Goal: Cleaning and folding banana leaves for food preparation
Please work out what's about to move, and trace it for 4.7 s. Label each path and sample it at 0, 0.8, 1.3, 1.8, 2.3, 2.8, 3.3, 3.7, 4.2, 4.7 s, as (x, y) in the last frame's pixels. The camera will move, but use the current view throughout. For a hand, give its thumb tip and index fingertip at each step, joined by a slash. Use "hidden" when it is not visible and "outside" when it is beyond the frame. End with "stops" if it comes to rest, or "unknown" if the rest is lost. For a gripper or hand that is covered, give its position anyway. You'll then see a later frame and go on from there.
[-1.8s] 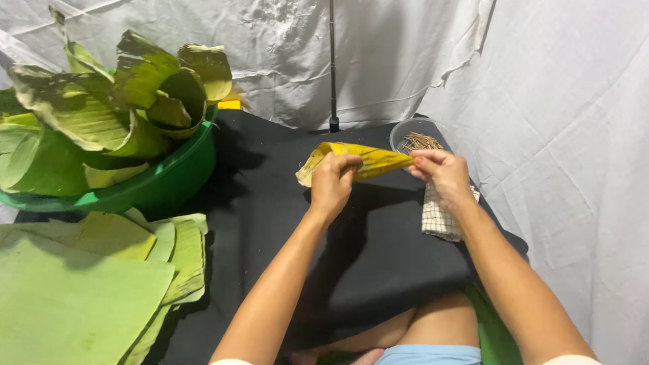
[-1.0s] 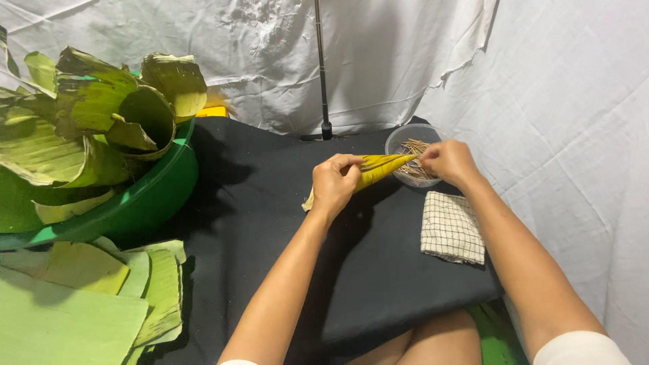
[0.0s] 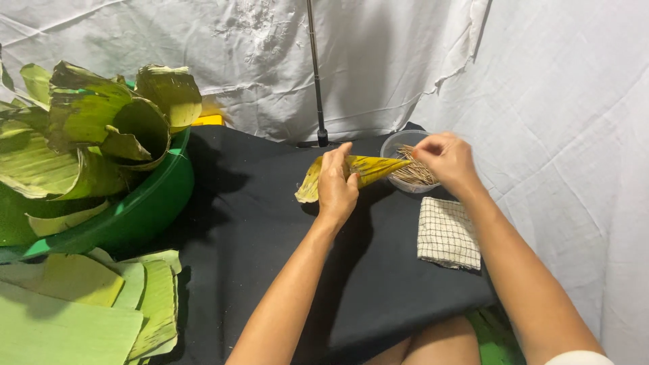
yellow banana leaf cone: (360, 170) (358, 167) (360, 171) (360, 169) (359, 168) (359, 169) (352, 179) (341, 195) (351, 217) (344, 233)
wooden toothpick: (411, 154) (383, 171) (365, 182) (362, 184) (360, 189) hidden hidden hidden hidden (331, 227)
left hand: (356, 177)/(350, 144) (359, 183)/(357, 140) (353, 174)/(325, 166) (348, 170)/(347, 162) (357, 173)/(352, 159) (352, 190)/(364, 173) (364, 207)/(315, 155) (324, 222)/(333, 191) (342, 252)/(336, 214) (310, 248)/(329, 245)
right hand: (415, 153)/(412, 150) (373, 189)/(374, 188) (366, 186)/(368, 181) (366, 188)/(370, 182) (363, 186)/(368, 182) (392, 195)/(389, 170) (350, 223)/(363, 202) (380, 191)/(388, 158) (388, 176)/(384, 184) (383, 196)/(377, 174)

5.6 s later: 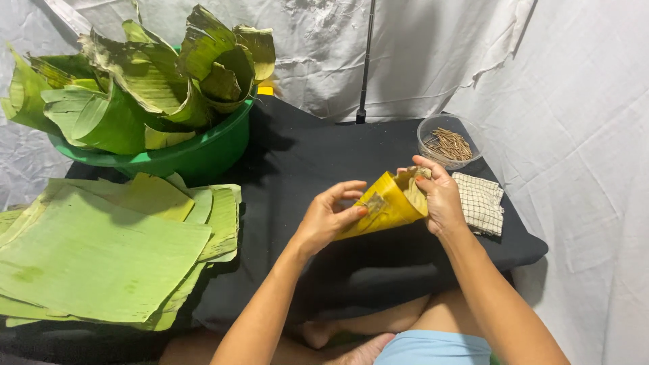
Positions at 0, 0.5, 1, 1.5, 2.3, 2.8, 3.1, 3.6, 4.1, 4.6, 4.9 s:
yellow banana leaf cone: (380, 207) (367, 187) (372, 185) (375, 179) (377, 210) (352, 187) (342, 190) (327, 179) (320, 167) (331, 189) (300, 182)
wooden toothpick: (372, 204) (361, 185) (370, 191) (374, 186) hidden hidden hidden (317, 203) hidden hidden hidden
left hand: (369, 212)/(365, 185) (347, 185)/(347, 186) (357, 189)/(356, 187) (367, 191)/(354, 175) (344, 227)/(350, 202) (295, 204)/(304, 205) (286, 206)/(286, 196) (276, 207)/(284, 201) (317, 219)/(311, 194) (333, 221)/(307, 177) (317, 204)/(283, 171)
right hand: (415, 179)/(414, 158) (403, 169)/(404, 153) (383, 179)/(383, 178) (384, 177)/(383, 174) (417, 192)/(419, 171) (411, 196)/(401, 178) (390, 184)/(385, 177) (377, 176)/(377, 146) (329, 204)/(333, 170) (337, 214)/(333, 186) (327, 219)/(320, 184)

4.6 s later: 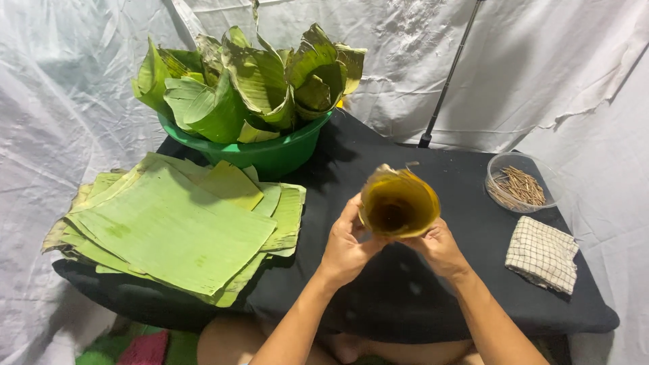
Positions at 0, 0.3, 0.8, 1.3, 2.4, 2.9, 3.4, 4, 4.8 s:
yellow banana leaf cone: (399, 206) (369, 194) (339, 220) (247, 182) (94, 51) (107, 45) stops
wooden toothpick: hidden hidden (361, 226) (304, 181) hidden hidden hidden hidden hidden
left hand: (396, 237)/(376, 190) (383, 217)/(351, 180) (311, 206)/(293, 181) (235, 161)/(224, 138) (136, 55)/(127, 34) (121, 80)/(81, 50) (239, 158)/(194, 162) (204, 143)/(170, 136) (149, 138)/(147, 130)
right hand: (395, 232)/(396, 203) (387, 234)/(384, 198) (382, 241)/(368, 217) (330, 208)/(321, 169) (168, 84)/(150, 29) (196, 50)/(174, 7) (344, 94)/(350, 87) (328, 114)/(327, 115) (300, 155)/(302, 155)

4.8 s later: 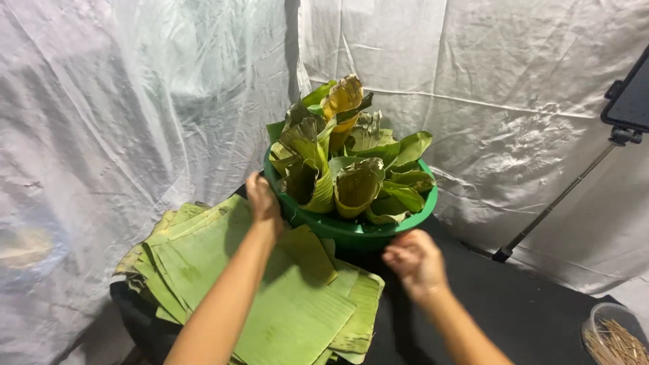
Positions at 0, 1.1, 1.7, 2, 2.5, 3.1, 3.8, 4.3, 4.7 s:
rectangular green banana leaf sheet: (259, 292) (259, 292) (259, 292) (259, 292) (259, 292) (259, 292) (253, 289) (284, 290) (322, 309)
left hand: (261, 180)/(257, 170) (289, 199)/(273, 193) (303, 202)/(278, 194) (305, 200)/(280, 189) (313, 200)/(285, 188) (300, 199)/(284, 182) (245, 289)/(231, 263) (227, 278)/(200, 238) (238, 281)/(229, 286)
right hand: (405, 241)/(406, 241) (392, 221)/(403, 205) (423, 208)/(416, 189) (356, 213)/(359, 214) (426, 205)/(450, 200) (390, 220)/(401, 222) (323, 322)/(333, 286) (376, 289)/(379, 279) (392, 326)/(401, 307)

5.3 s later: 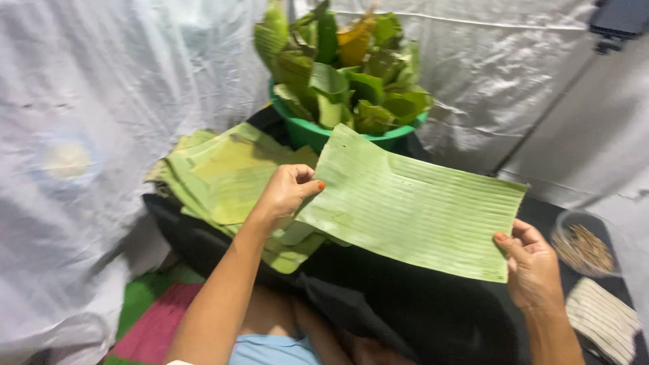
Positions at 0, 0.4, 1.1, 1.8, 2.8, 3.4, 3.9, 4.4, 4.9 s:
rectangular green banana leaf sheet: (412, 211) (505, 254) (485, 268) stops
white checkered cloth: (605, 320) (600, 314) (592, 306) (447, 222) (506, 280) (456, 241) (499, 253) (536, 280) (444, 256)
left hand: (324, 184)/(311, 190) (412, 214)/(419, 187) (403, 252)/(413, 234) (409, 256)/(408, 234) (397, 249)/(409, 235) (411, 258)/(410, 235) (410, 259)/(410, 236) (412, 251)/(416, 232) (428, 236)/(414, 210)
right hand: (498, 238)/(505, 222) (599, 294)/(615, 281) (576, 315)/(575, 291) (425, 233)/(420, 213) (496, 296)/(483, 270) (450, 255)/(434, 236) (483, 257)/(476, 242) (519, 286)/(516, 263) (424, 277)/(419, 253)

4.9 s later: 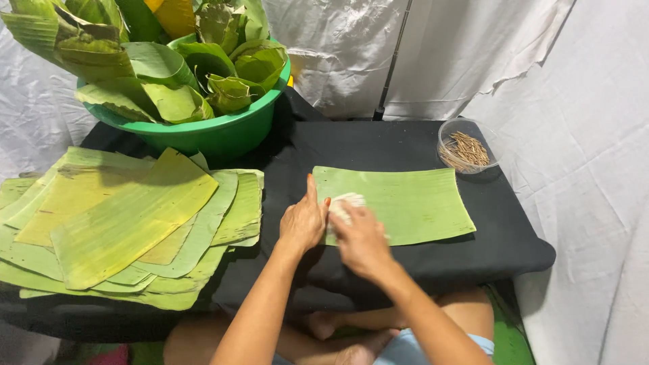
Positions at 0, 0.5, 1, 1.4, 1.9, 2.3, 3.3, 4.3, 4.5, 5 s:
rectangular green banana leaf sheet: (392, 206) (392, 206) (392, 206) (387, 207) (391, 199) (384, 225) (384, 208) stops
white checkered cloth: (348, 212) (384, 199) (435, 188) (440, 189) (519, 134) (350, 205) (415, 189) (380, 209) (339, 210) (376, 184)
left hand: (327, 200)/(308, 177) (330, 228)/(324, 204) (331, 227)/(324, 203) (326, 232)/(336, 225) (318, 159)/(324, 154) (315, 192)/(304, 160) (310, 195)/(315, 176) (293, 166)/(306, 170) (297, 164)/(312, 170) (306, 169)/(314, 171)
right hand: (340, 238)/(328, 217) (375, 216)/(367, 197) (428, 200)/(419, 182) (438, 200)/(425, 182) (524, 154)/(529, 115) (348, 217)/(340, 197) (410, 198)/(404, 181) (375, 224)/(368, 205) (339, 228)/(324, 210) (369, 194)/(362, 179)

